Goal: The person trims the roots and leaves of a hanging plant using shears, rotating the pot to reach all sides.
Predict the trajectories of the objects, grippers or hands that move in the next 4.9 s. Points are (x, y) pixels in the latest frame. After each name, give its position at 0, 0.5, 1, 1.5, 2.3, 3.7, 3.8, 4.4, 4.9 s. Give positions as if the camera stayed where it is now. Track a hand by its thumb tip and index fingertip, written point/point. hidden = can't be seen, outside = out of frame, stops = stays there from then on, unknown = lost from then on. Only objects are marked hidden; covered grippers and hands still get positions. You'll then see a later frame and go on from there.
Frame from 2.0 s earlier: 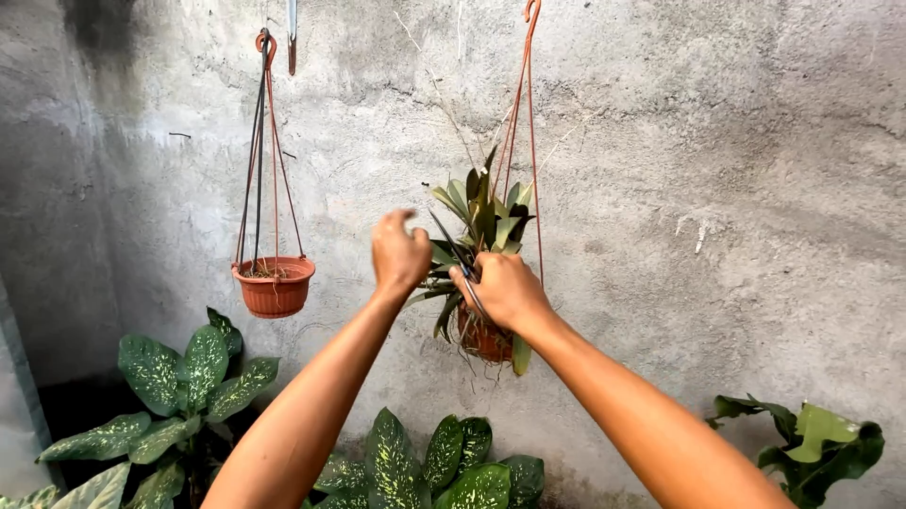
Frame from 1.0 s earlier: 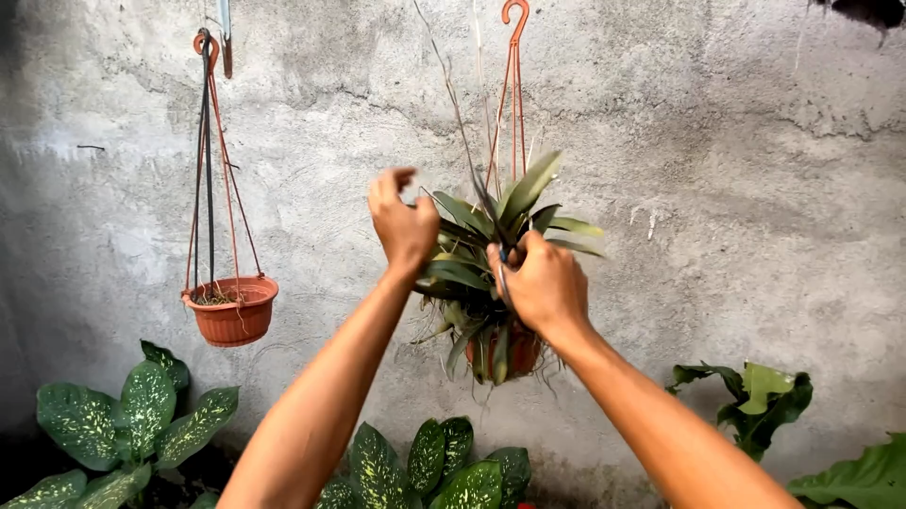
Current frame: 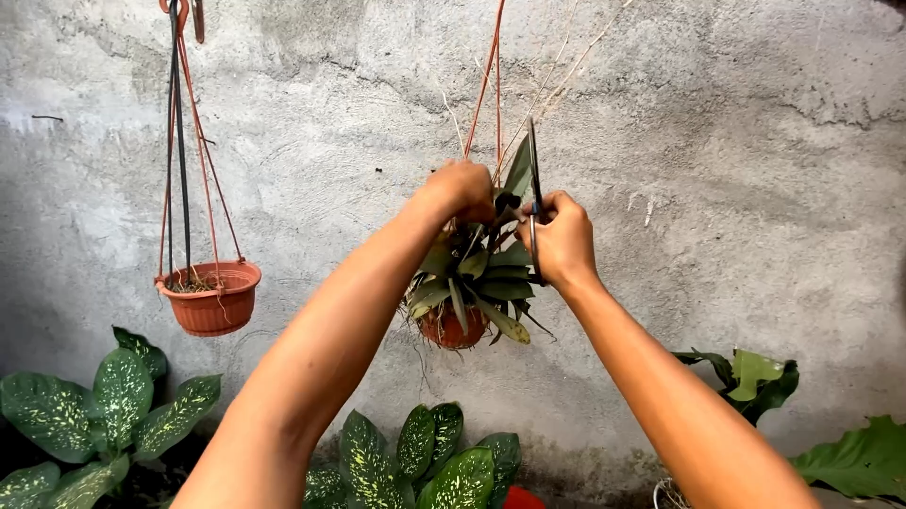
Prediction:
black metal shears: (535, 205) (548, 206) (504, 217) (490, 227) (561, 212) (499, 202) (498, 204) (487, 204) (498, 203)
leafy orchid in a hanging terracotta-colored pot: (467, 266) (470, 271) (481, 275) (454, 291) (439, 273) (459, 277) (456, 281) (467, 284) (469, 280)
left hand: (477, 211)/(474, 204) (482, 228)/(478, 218) (481, 191)/(471, 190) (463, 199)/(463, 196) (424, 236)/(442, 217) (445, 232)/(444, 225) (432, 245)/(448, 235) (444, 246)/(453, 227) (441, 251)/(413, 243)
right hand: (521, 225)/(531, 214) (526, 208)/(538, 210) (499, 231)/(508, 221) (480, 238)/(484, 235) (538, 198)/(547, 213) (486, 221)/(500, 231) (484, 223)/(505, 234) (478, 221)/(482, 216) (485, 232)/(484, 220)

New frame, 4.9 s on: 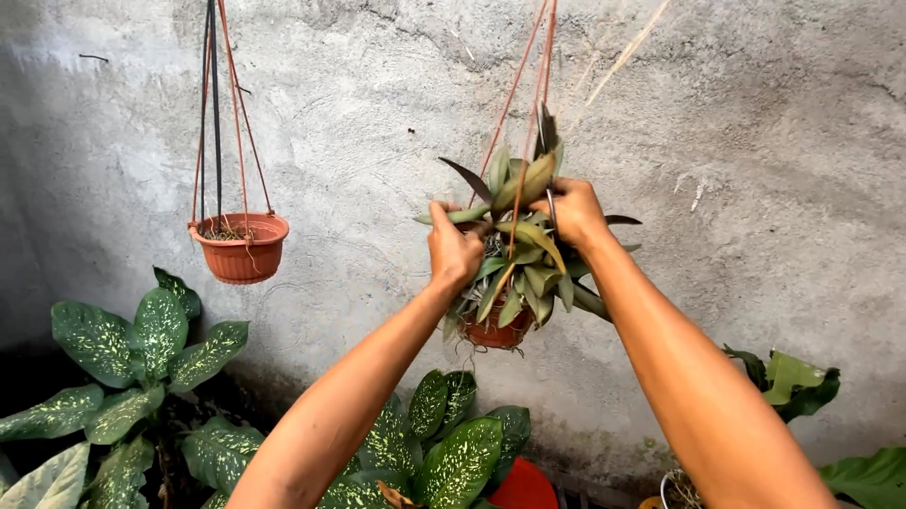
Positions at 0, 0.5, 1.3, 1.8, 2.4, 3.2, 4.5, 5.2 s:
black metal shears: (548, 177) (568, 207) (566, 208) (582, 191) (585, 192) (617, 211) (517, 259) (532, 266)
leafy orchid in a hanging terracotta-colored pot: (510, 257) (524, 259) (516, 262) (519, 264) (505, 260) (498, 254) (492, 239) (495, 240)
left hand: (483, 223)/(454, 212) (483, 245)/(492, 209) (495, 212)/(484, 198) (488, 215)/(476, 196) (476, 230)/(469, 196) (466, 244)/(455, 179) (470, 251)/(464, 206) (463, 235)/(466, 210)
right hand: (530, 206)/(530, 193) (539, 211)/(530, 201) (531, 212)/(524, 205) (548, 215)/(545, 216) (569, 206)/(578, 216) (599, 208)/(614, 230) (510, 260)/(516, 267) (508, 268)/(530, 286)

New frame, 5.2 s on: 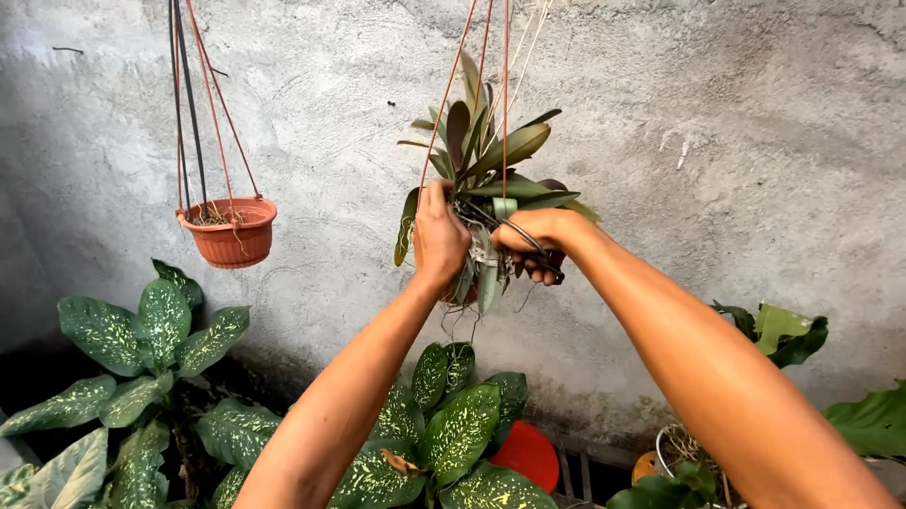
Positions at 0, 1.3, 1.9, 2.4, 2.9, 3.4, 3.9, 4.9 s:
black metal shears: (518, 236) (513, 210) (587, 89) (502, 122) (505, 120) (531, 112) (528, 109) (589, 205)
leafy orchid in a hanging terracotta-colored pot: (478, 212) (475, 209) (459, 222) (467, 234) (478, 235) (489, 224) stops
left hand: (446, 208)/(447, 182) (451, 214)/(456, 184) (448, 178)/(431, 187) (450, 209)/(435, 203) (436, 186)/(437, 175) (513, 173)/(502, 159) (498, 181)/(505, 173) (516, 181)/(492, 173)
right hand: (494, 240)/(517, 257) (513, 218)/(523, 226) (546, 99)/(548, 120) (489, 149)/(500, 154) (500, 140)/(510, 136) (520, 135)/(526, 143) (513, 135)/(515, 145) (584, 230)/(600, 241)

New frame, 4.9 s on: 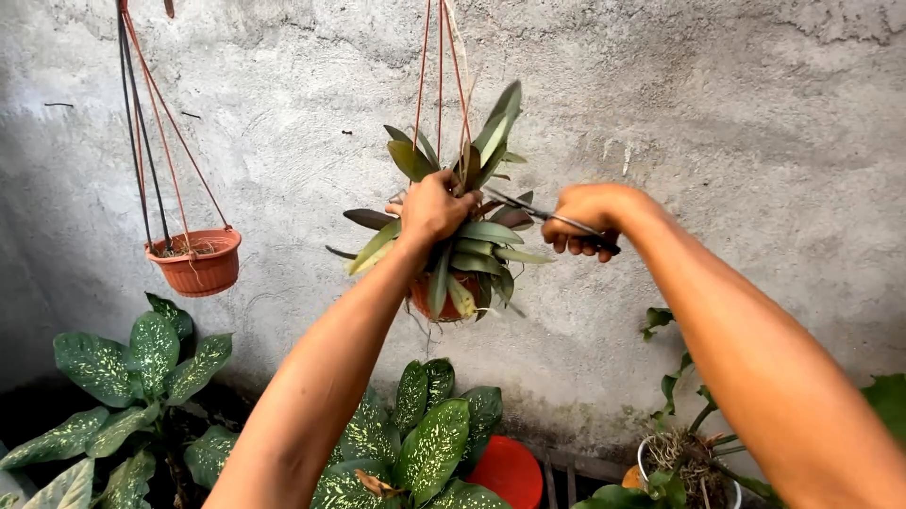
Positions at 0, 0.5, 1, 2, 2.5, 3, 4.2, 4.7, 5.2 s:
black metal shears: (549, 218) (508, 234) (509, 236) (511, 251) (503, 255) (473, 254) (501, 220) (561, 187) (535, 214)
leafy orchid in a hanging terracotta-colored pot: (453, 238) (440, 237) (444, 239) (442, 239) (439, 236) (442, 237) (471, 238) (495, 223) (495, 223)
long dried flower stalk: (459, 71) (459, 71) (459, 71) (459, 71) (491, 56) (518, 44) (514, 23) (430, 11) (161, 275)
left hand: (478, 199)/(459, 193) (447, 194)/(431, 185) (439, 194)/(429, 187) (440, 198)/(424, 193) (452, 181)/(436, 176) (452, 183)/(435, 176) (462, 123)/(451, 118) (437, 70)/(441, 72) (373, 123)/(338, 96)
right hand: (545, 242)/(563, 251) (501, 243)/(523, 257) (514, 254)/(535, 270) (507, 263)/(527, 277) (483, 267)/(505, 281) (476, 261)/(487, 266) (498, 221)/(510, 226) (544, 189)/(558, 212) (512, 216)/(527, 244)

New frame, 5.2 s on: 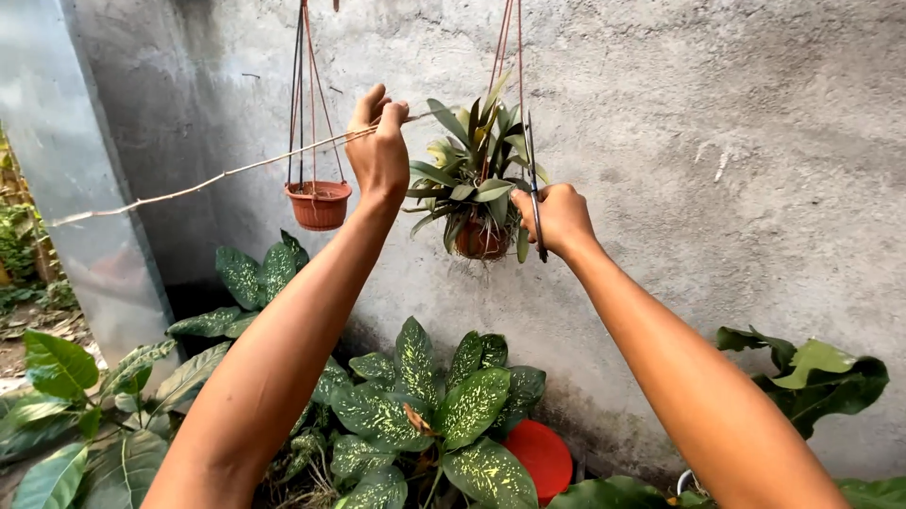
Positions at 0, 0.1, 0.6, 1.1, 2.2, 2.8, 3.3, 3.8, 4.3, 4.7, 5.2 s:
black metal shears: (534, 195) (527, 196) (510, 240) (536, 273) (512, 258) (502, 253) (509, 254) (521, 284) (547, 306) (518, 297) (520, 293)
left hand: (396, 102)/(383, 82) (395, 107)/(385, 88) (457, 239)/(462, 241) (454, 230)/(394, 209) (467, 227)/(449, 228) (464, 249)/(469, 266) (447, 246)/(450, 271) (453, 281)/(441, 271) (482, 286)/(485, 291) (479, 299)/(483, 302) (453, 270)/(468, 279)
right hand: (511, 193)/(525, 221) (507, 199)/(521, 224) (498, 251)/(504, 259) (530, 287)/(534, 297) (491, 264)/(506, 282) (503, 263)/(522, 265) (507, 270)/(515, 280) (524, 294)/(538, 299) (548, 317)/(564, 324) (509, 307)/(529, 317) (516, 303)/(530, 313)

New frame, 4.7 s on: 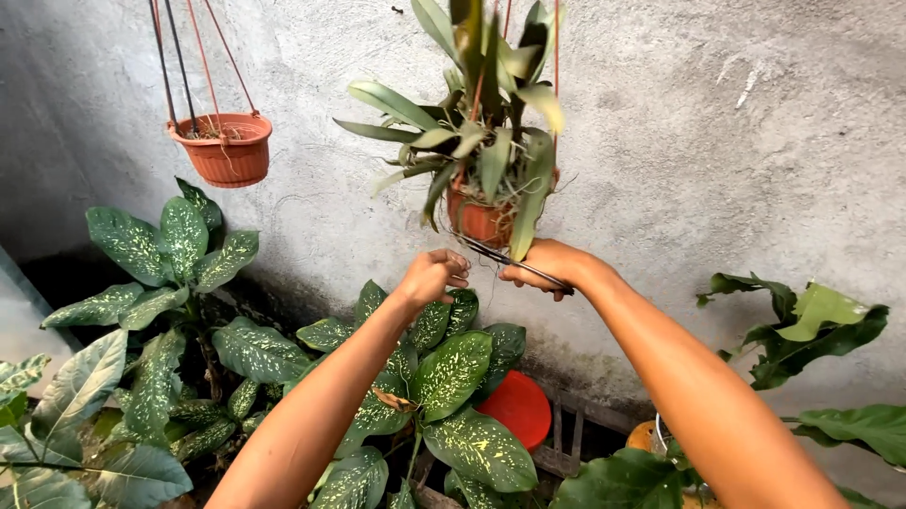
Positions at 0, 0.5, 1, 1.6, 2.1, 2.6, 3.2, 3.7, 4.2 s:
black metal shears: (512, 263) (515, 259) (531, 244) (575, 256) (532, 244) (513, 251) (549, 247) (535, 259) (503, 257)
leafy orchid in a hanging terracotta-colored pot: (484, 150) (484, 150) (475, 130) (485, 134) (465, 137) (462, 136) (485, 133) (462, 138) (462, 138)
left hand: (460, 266)/(465, 267) (429, 236)/(445, 241) (456, 211)/(466, 218) (462, 214)/(456, 219) (461, 215)/(467, 240) (455, 213)/(466, 222) (488, 206)/(485, 202) (449, 251)/(450, 250) (434, 263)/(433, 267)
right hand: (504, 276)/(525, 285) (514, 273)/(528, 281) (530, 258)/(541, 272) (581, 275)/(589, 281) (533, 260)/(544, 274) (516, 267)/(531, 272) (548, 264)/(561, 272) (527, 267)/(542, 287) (507, 274)/(517, 280)

